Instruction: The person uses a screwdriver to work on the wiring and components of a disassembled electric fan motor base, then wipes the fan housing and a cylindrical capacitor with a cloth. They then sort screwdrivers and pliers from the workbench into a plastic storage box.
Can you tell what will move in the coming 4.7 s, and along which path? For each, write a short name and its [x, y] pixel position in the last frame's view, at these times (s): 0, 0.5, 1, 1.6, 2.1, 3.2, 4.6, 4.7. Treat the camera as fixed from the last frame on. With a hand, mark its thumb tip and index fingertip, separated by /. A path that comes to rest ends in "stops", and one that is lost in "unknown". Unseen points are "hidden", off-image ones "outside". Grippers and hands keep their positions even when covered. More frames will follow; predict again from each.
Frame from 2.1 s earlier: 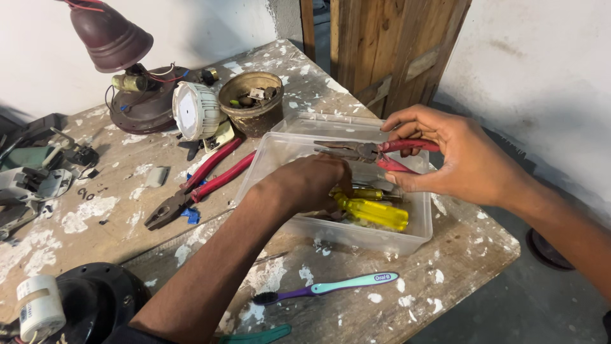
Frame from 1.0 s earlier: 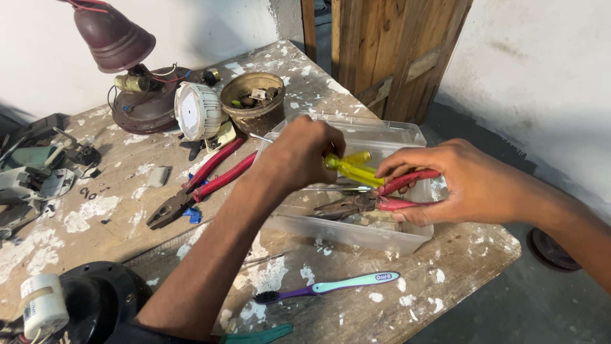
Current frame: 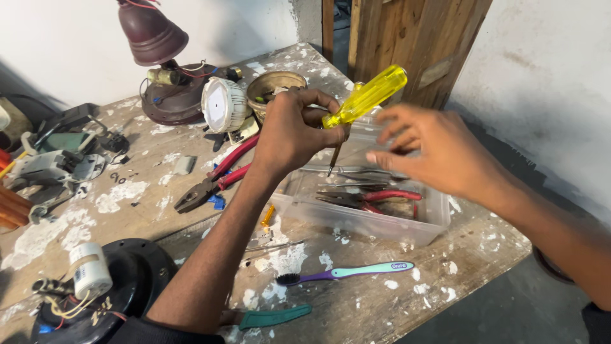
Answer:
yellow-handled screwdrivers: [351, 108] [283, 95] [93, 130] [146, 172] [253, 149] [191, 165] [228, 147] [225, 146]
small orange precision screwdriver: [267, 216] [267, 216] [244, 218] [219, 186] [335, 155] [353, 201] stops
green and blue wire stripper: [250, 318] [250, 318] [250, 318] [250, 318] [250, 318] [223, 302] [295, 122] [300, 116]
left hand: [342, 131]/[337, 116] [296, 125]/[293, 91] [112, 132]/[121, 118] [177, 177]/[184, 177] [292, 166]/[289, 164] [199, 153]/[209, 158] [247, 143]/[273, 149] [253, 146]/[278, 148]
right hand: [369, 162]/[379, 130] [304, 113]/[301, 90] [241, 235]/[242, 227] [220, 194]/[214, 177] [357, 153]/[355, 148] [240, 259]/[228, 255] [346, 134]/[346, 115] [352, 129]/[354, 110]

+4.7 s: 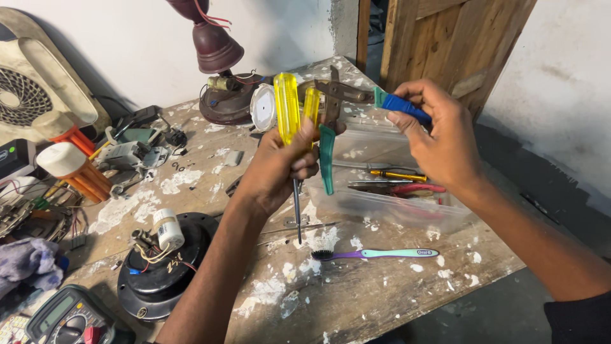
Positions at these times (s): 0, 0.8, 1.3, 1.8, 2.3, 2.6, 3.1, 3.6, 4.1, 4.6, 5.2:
yellow-handled screwdrivers: [292, 124] [309, 111] [303, 101] [308, 98] [314, 101] [313, 100] [335, 125] [369, 142] [405, 152] [408, 169] [388, 183]
green and blue wire stripper: [348, 105] [363, 109] [369, 109] [371, 109] [376, 112] [382, 113] [379, 172] [388, 182] stops
left hand: [314, 124]/[331, 129] [340, 111]/[341, 109] [329, 90]/[332, 102] [332, 88]/[330, 108] [342, 95]/[336, 111] [337, 97]/[338, 107] [347, 132]/[346, 139] [356, 154]/[369, 135] [358, 162]/[375, 148] [353, 165]/[362, 164] [261, 222]/[266, 211]
right hand: [389, 116]/[392, 101] [355, 162]/[387, 86] [383, 147]/[391, 95] [383, 150]/[391, 95] [387, 154]/[396, 93] [404, 154]/[402, 95] [410, 189]/[393, 159] [407, 161]/[403, 109] [428, 162]/[426, 146] [433, 181]/[425, 159] [321, 222]/[322, 214]

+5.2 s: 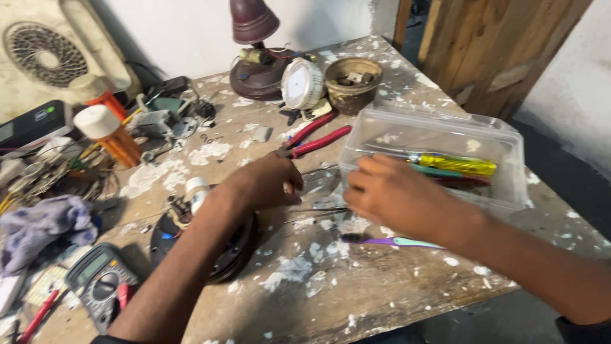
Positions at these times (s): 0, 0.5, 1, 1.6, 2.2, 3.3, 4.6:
thin metal tweezers: [317, 209] [315, 213] [407, 154] hidden hidden hidden hidden
large red-handled combination pliers: [301, 145] [301, 145] [301, 145] [301, 145] [301, 145] [279, 154] [254, 82]
left hand: [294, 199]/[299, 189] [286, 217]/[291, 212] [367, 162]/[368, 157] [300, 193]/[303, 182] [292, 208]/[293, 194] [247, 196]/[240, 192] [281, 166]/[251, 106]
right hand: [362, 203]/[363, 196] [349, 209]/[344, 204] [447, 153]/[453, 144] [367, 181]/[368, 169] [338, 190]/[337, 190] [294, 167]/[292, 146] [299, 108]/[287, 120]

